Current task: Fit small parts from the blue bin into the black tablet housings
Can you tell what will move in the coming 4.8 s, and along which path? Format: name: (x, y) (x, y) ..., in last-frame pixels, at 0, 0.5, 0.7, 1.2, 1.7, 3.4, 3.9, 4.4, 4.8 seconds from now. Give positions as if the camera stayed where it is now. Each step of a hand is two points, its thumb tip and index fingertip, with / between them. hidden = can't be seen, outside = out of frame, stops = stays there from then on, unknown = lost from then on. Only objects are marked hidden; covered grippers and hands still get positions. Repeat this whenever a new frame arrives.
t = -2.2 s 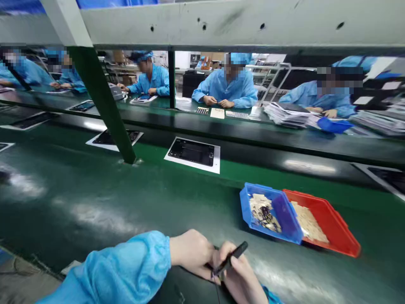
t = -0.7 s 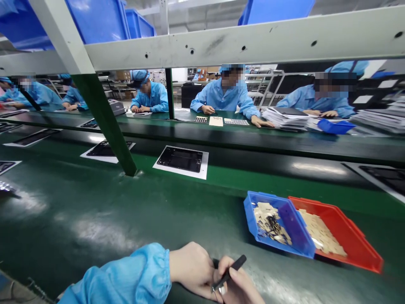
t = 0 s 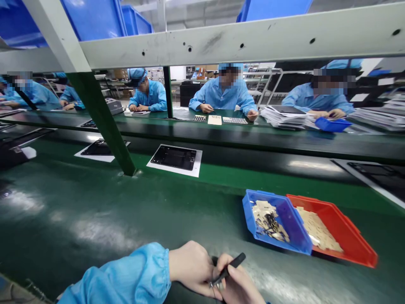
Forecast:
left hand: outside/(205, 275) outside/(205, 275) outside/(204, 275) outside/(206, 275) outside/(205, 276) outside/(207, 276) (225, 296)/(214, 278) outside/(207, 278) outside/(208, 281)

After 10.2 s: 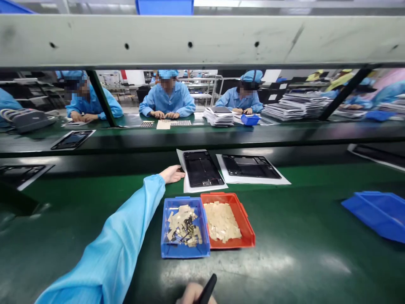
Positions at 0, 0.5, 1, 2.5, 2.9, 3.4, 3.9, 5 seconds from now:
black tweezers: hidden (201, 300) outside (64, 265) (69, 270) (74, 272) stops
black tablet housing on white sheet: (202, 169) (170, 167) (51, 265) outside stops
small metal part with thin wire: hidden hidden hidden (46, 278) (47, 285) (50, 289) stops
left hand: (183, 168)/(183, 171) (158, 160)/(157, 161) (55, 274)/(63, 259) (48, 283)/(56, 284) (26, 302)/(35, 301) outside outside outside/(43, 292)

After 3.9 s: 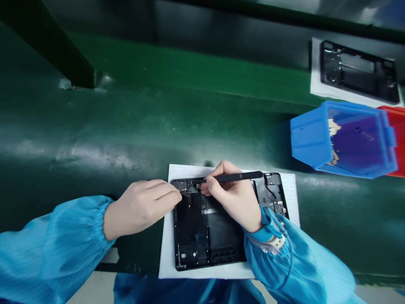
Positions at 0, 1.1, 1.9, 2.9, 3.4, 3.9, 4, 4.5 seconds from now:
black tweezers: (228, 177) (226, 177) (237, 183) (265, 193) (199, 211) (205, 214) (205, 210) (205, 195)
left hand: (173, 198)/(178, 199) (177, 193)/(185, 185) (177, 194)/(189, 181) (177, 193)/(202, 182) (175, 198)/(185, 187) (183, 208)/(188, 184) stops
right hand: (206, 176)/(212, 182) (204, 177)/(211, 181) (213, 177)/(216, 184) (239, 177)/(236, 181) (196, 202)/(200, 202) (197, 189)/(196, 191) (194, 200)/(193, 201) (203, 182)/(199, 178)

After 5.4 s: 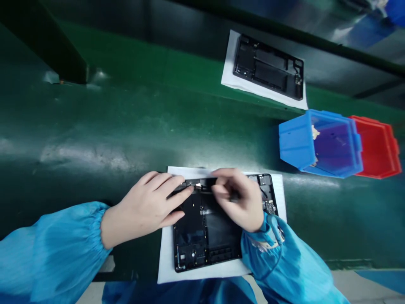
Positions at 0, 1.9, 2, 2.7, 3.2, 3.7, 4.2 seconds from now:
black tweezers: (227, 194) (348, 233) (376, 240) outside (353, 243) outside (332, 137)
black tablet housing on white sheet: (225, 222) (222, 212) (220, 201) (317, 50) (295, 79) (283, 74) (283, 74)
left hand: (180, 206)/(191, 188) (242, 210)/(223, 197) (194, 198)/(203, 180) (312, 41)/(294, 60) (322, 71)/(306, 71) (300, 179)/(292, 156) (297, 199)/(312, 188)
right hand: (218, 185)/(212, 178) (326, 225)/(301, 209) (340, 226)/(315, 211) outside (349, 226)/(333, 224) (402, 181)/(401, 169) (323, 140)/(323, 132)

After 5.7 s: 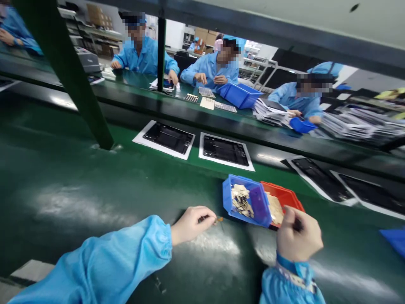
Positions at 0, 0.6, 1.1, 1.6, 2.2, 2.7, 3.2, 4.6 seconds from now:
black tweezers: (297, 225) (270, 228) (229, 233) (225, 235) (254, 274) (258, 260) (207, 248) (196, 226)
small flex part with thin wire: (218, 220) (211, 226) (211, 221) (212, 224) hidden hidden hidden (174, 228)
left hand: (211, 217)/(214, 223) (209, 220)/(207, 228) (209, 222)/(210, 219) (208, 221)/(211, 223) (266, 201)/(265, 206) (280, 216)/(270, 225) (199, 274)/(195, 273) (168, 220)/(164, 226)
right hand: (280, 208)/(276, 205) (255, 213)/(250, 207) (215, 225)/(213, 227) (213, 225)/(211, 228) outside/(240, 293) (271, 298)/(233, 255) (192, 276)/(185, 217) (189, 223)/(184, 218)

